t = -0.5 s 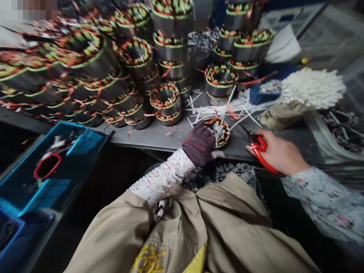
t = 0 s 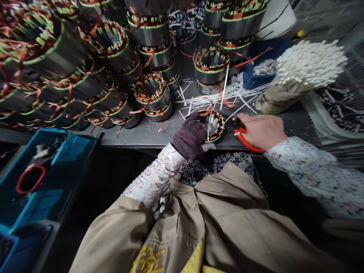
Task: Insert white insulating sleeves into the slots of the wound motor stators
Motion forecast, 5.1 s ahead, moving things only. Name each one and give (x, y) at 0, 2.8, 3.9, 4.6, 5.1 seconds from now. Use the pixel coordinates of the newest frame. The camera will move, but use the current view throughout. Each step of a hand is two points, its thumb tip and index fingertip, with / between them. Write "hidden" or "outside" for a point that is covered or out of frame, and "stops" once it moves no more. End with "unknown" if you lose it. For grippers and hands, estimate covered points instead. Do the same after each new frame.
red-handled scissors: (243, 135) (248, 128) stops
wound motor stator: (210, 127) (205, 118) (200, 122) (200, 122) (202, 119)
white insulating sleeve: (223, 95) (262, 117) hidden hidden hidden
left hand: (216, 146)/(206, 135) (219, 129)/(213, 120) (215, 168)/(216, 161) (238, 164)/(252, 155) (217, 129)/(210, 121)
right hand: (239, 129)/(239, 118) (255, 121)/(249, 120) (243, 95)/(250, 103) (253, 102)/(248, 102) (310, 69)/(318, 66)

